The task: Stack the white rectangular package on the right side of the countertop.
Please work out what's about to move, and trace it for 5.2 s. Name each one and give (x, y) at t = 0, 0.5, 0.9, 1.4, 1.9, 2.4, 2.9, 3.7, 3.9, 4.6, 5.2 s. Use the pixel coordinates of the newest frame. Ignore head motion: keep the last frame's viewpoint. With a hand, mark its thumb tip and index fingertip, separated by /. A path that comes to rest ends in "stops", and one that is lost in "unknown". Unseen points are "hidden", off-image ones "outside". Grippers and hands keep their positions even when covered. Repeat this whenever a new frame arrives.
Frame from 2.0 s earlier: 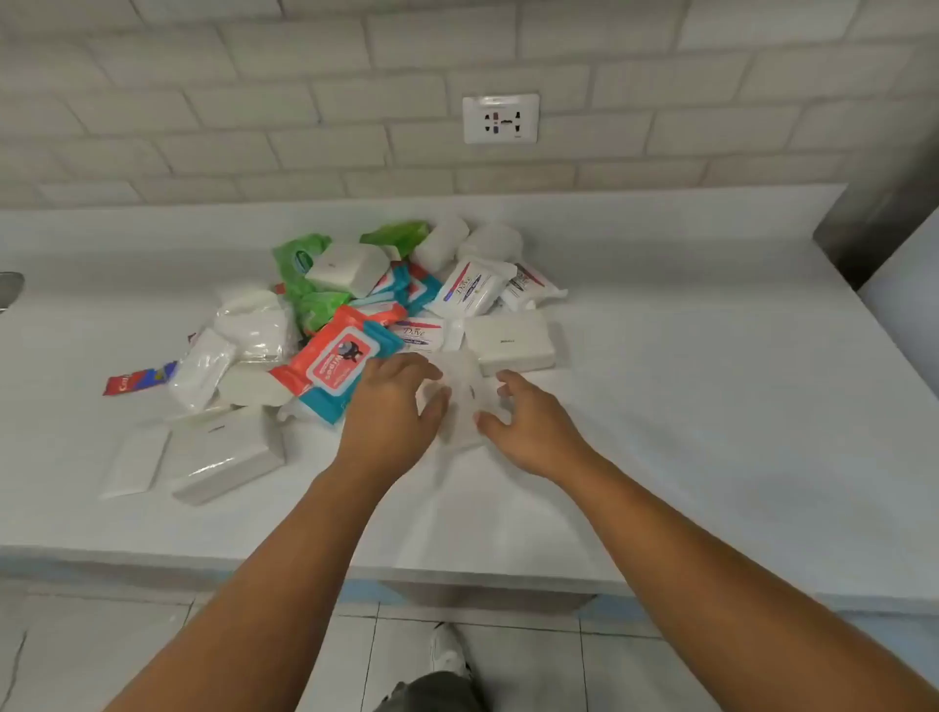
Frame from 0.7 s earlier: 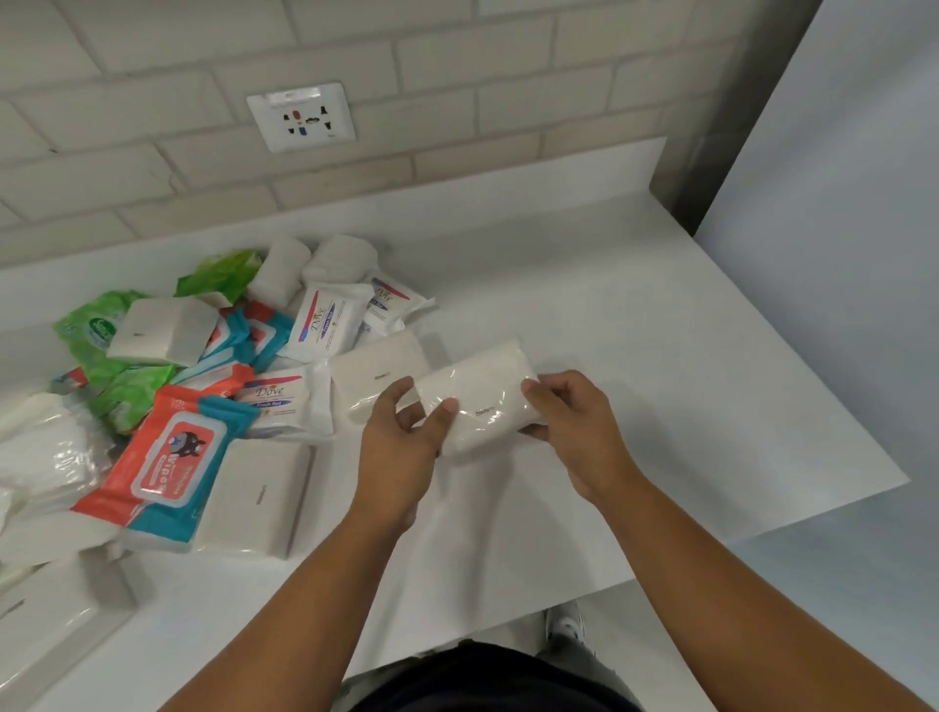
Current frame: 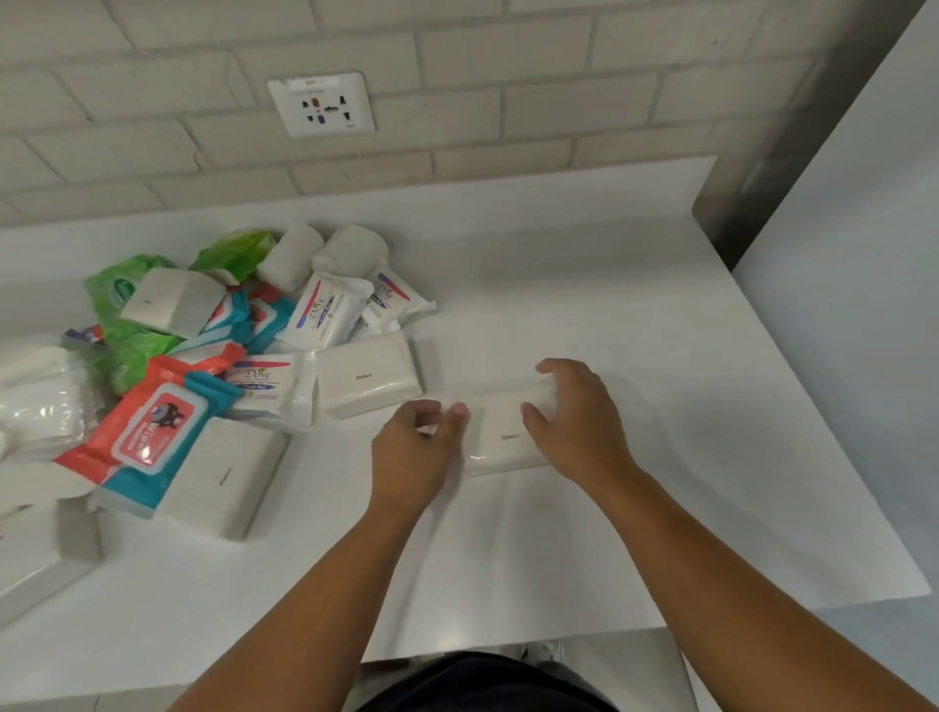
white rectangular tissue pack: (367, 374) (363, 371) (363, 356) (430, 351) (510, 403) (510, 403) (502, 384) stops
white rectangular tissue pack: (223, 477) (223, 477) (223, 477) (223, 477) (223, 477) (223, 477) (223, 477) (232, 470) (242, 472) (306, 473) (517, 497)
left hand: (458, 403)/(441, 407) (342, 375)/(311, 363) (332, 363)/(314, 359) (392, 361)/(369, 343) (471, 394)/(454, 390) (468, 396)/(482, 399) (424, 381)/(417, 370) (241, 519)/(188, 463) (244, 528)/(194, 461) (260, 481)/(255, 420) (477, 495)/(470, 475)
right hand: (526, 407)/(537, 372) (392, 368)/(413, 376) (390, 350)/(408, 351) (469, 336)/(470, 317) (550, 381)/(544, 389) (547, 383)/(532, 392) (521, 349)/(542, 322) (220, 472)/(256, 417) (228, 476)/(264, 435) (337, 476)/(337, 432) (565, 481)/(574, 526)

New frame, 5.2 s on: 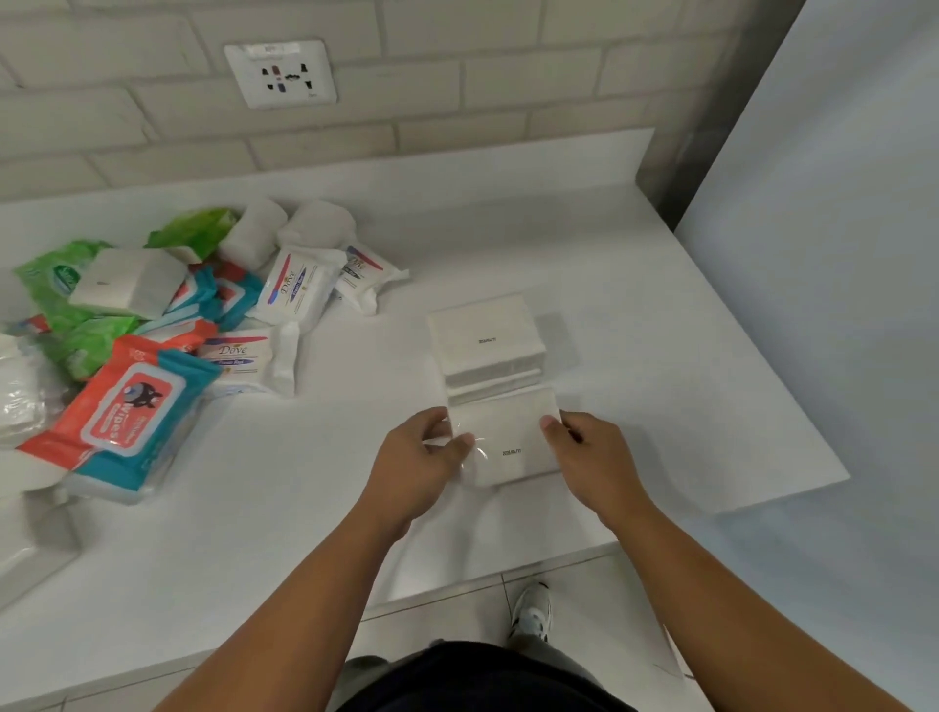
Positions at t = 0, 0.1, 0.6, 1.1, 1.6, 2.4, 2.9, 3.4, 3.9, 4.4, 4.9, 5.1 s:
white rectangular tissue pack: (506, 436) (506, 434) (498, 417) stops
white rectangular tissue pack: (32, 543) (32, 543) (32, 543) (32, 543) (32, 543) (27, 540) (4, 563) (54, 527) (326, 412) (489, 387) (496, 394) (499, 388)
left hand: (470, 436)/(460, 422) (474, 430)/(461, 418) (466, 413)/(465, 387) (462, 399)/(445, 353) (324, 398)/(306, 355) outside outside outside (253, 438)/(221, 404) (456, 391)/(433, 374) (468, 367)/(425, 348) (479, 350)/(442, 337)
right hand: (548, 416)/(560, 454) (551, 410)/(572, 444) (534, 394)/(533, 395) (531, 373)/(529, 341) (440, 374)/(455, 327) outside outside (20, 544)/(44, 495) (338, 410)/(355, 371) (533, 372)/(532, 367) (535, 357)/(547, 330) (532, 355)/(523, 328)

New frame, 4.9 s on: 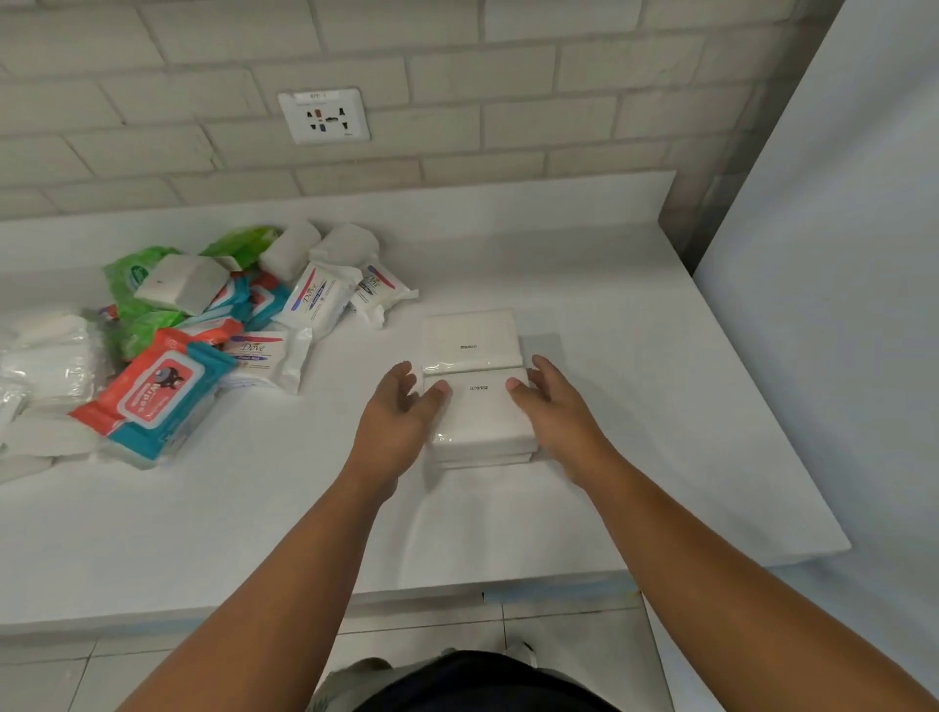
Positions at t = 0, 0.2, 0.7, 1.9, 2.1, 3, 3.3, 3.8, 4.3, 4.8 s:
white rectangular tissue pack: (480, 413) (481, 407) (485, 392) (489, 399) stops
white rectangular tissue pack: (182, 282) (182, 282) (182, 282) (182, 282) (179, 281) (200, 282) (260, 329) (439, 435) (502, 459) (490, 359)
left hand: (441, 381)/(410, 360) (449, 365)/(427, 352) (434, 339)/(414, 326) (29, 323)/(28, 298) (77, 285)/(84, 265) (101, 268)/(110, 268) (167, 322)/(170, 289) (373, 447)/(371, 398) (460, 476)/(444, 434) (450, 345)/(436, 360)
right hand: (508, 378)/(530, 356) (506, 376)/(498, 349) (513, 351)/(522, 327) (111, 308)/(125, 287) (148, 306)/(170, 287) (166, 272)/(196, 248) (221, 300)/(250, 284) (436, 426)/(469, 403) (538, 450)/(549, 430) (531, 350)/(517, 338)

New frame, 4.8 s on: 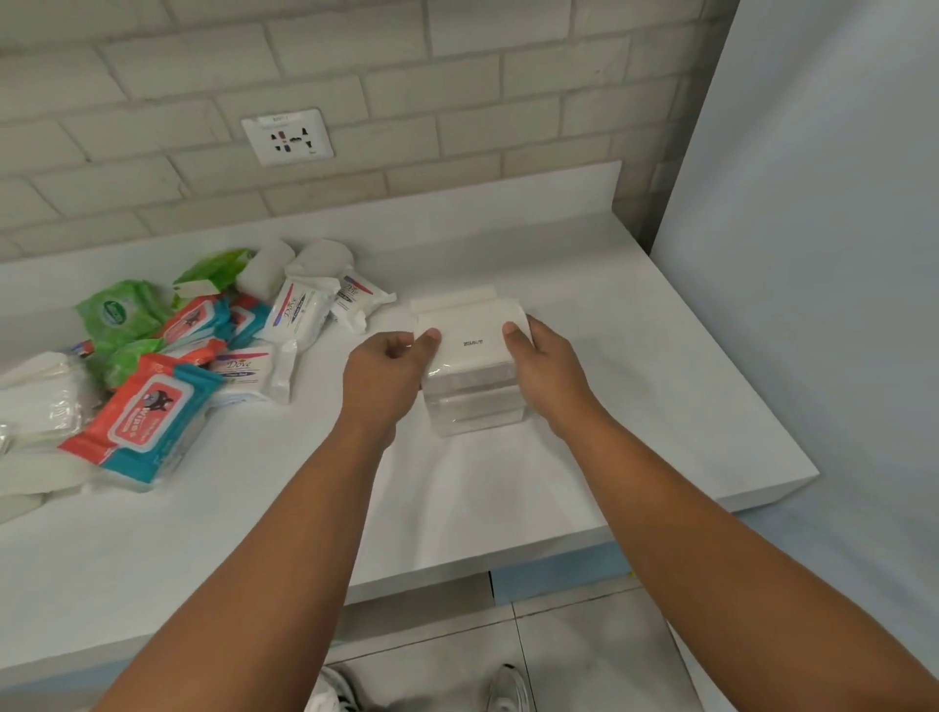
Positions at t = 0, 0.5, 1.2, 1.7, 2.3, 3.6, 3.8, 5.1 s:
white rectangular tissue pack: hidden hidden outside outside outside outside (6, 387) (457, 280)
white oval tissue roll: (41, 470) (41, 470) (41, 470) (41, 470) (48, 443) hidden hidden hidden
left hand: (435, 328)/(423, 347) (424, 327)/(421, 352) (134, 408)/(138, 402) outside outside outside outside (423, 259)/(413, 272)
right hand: (510, 324)/(496, 317) (503, 328)/(494, 329) (166, 400)/(178, 363) (1, 451)/(16, 419) (16, 461)/(41, 420) outside (17, 362)/(51, 328) (492, 266)/(498, 292)

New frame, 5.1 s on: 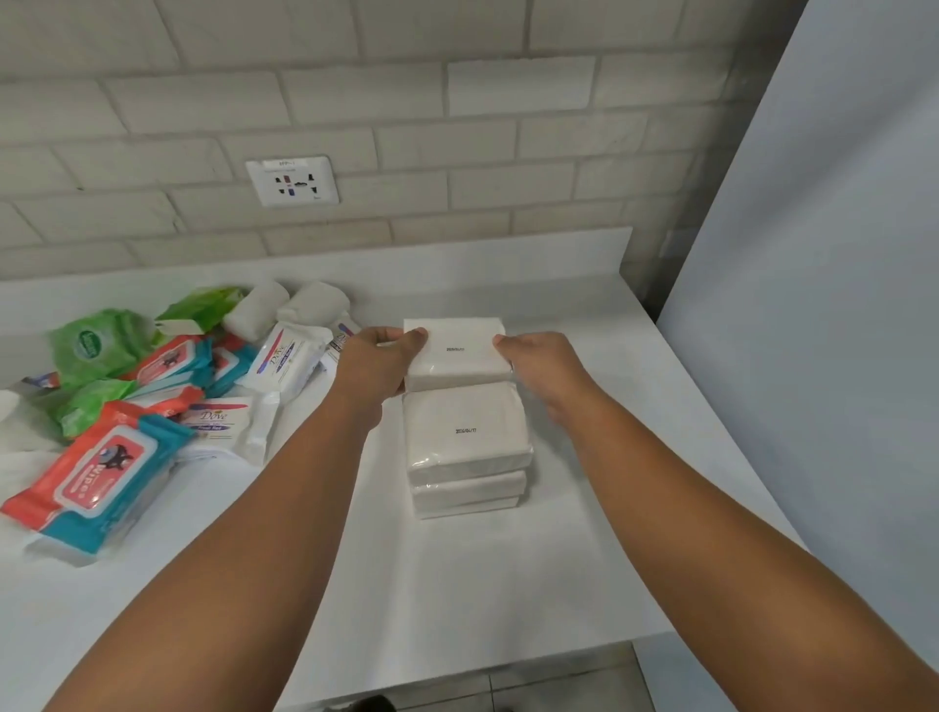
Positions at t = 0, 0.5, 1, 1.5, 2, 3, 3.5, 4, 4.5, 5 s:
white rectangular tissue pack: (467, 508) (467, 508) (469, 514) (495, 501) (581, 434) (598, 338) (599, 334) (595, 328) stops
white rectangular tissue pack: (469, 490) (469, 490) (468, 493) (494, 479) (585, 411) (605, 314) (606, 312) (598, 305) stops
white rectangular tissue pack: (467, 432) (467, 432) (466, 434) (495, 422) (590, 360) (614, 264) (614, 262) (603, 261) stops
white rectangular tissue pack: (456, 351) (450, 359) (448, 356) (488, 347) (573, 300) (593, 225) stops
left hand: (422, 327)/(409, 337) (393, 369)/(401, 364) (414, 386)/(410, 360) (453, 371)/(453, 333) (556, 317)/(543, 290) (578, 240)/(567, 229) (577, 236)/(564, 236) (569, 226)/(552, 229) (538, 241)/(524, 220) (344, 334)/(341, 319)
right hand: (495, 339)/(500, 367) (516, 356)/(514, 349) (489, 389)/(493, 364) (532, 385)/(533, 365) (624, 326)/(606, 318) (638, 239)/(617, 245) (636, 239)/(618, 247) (646, 228)/(643, 225) (611, 230)/(608, 216) (400, 334)/(391, 320)

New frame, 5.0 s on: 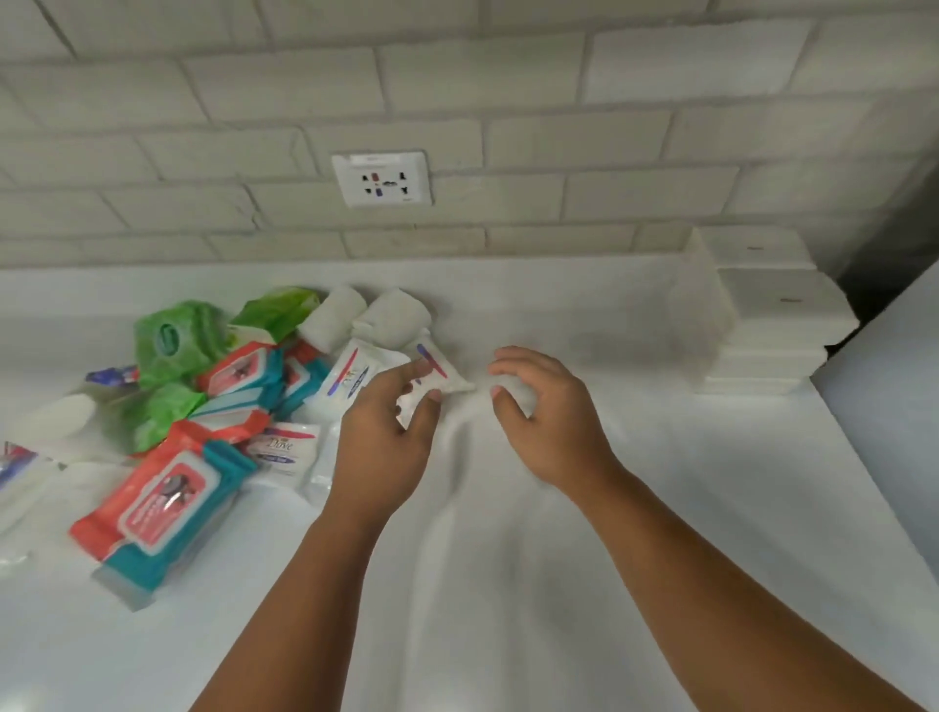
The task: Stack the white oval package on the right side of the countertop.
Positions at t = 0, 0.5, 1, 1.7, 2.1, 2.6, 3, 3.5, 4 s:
white oval tissue roll: (66, 427) (66, 427) (48, 432) (7, 414) (130, 469) (321, 555) (342, 560) (319, 572) (312, 563)
left hand: (434, 388)/(430, 366) (185, 462)/(196, 440) (50, 464)/(12, 419) (25, 435)/outside (179, 492)/(131, 470) (339, 600)/(309, 499) (367, 601)/(317, 545) (316, 603)/(297, 538) (26, 533)/(16, 502)
right hand: (500, 392)/(491, 372) (245, 460)/(240, 437) (77, 445)/(87, 397) (40, 413)/(46, 367) (166, 444)/(140, 464) (347, 554)/(328, 524) (368, 545)/(389, 508) (319, 509)/(355, 470) (48, 532)/(69, 481)

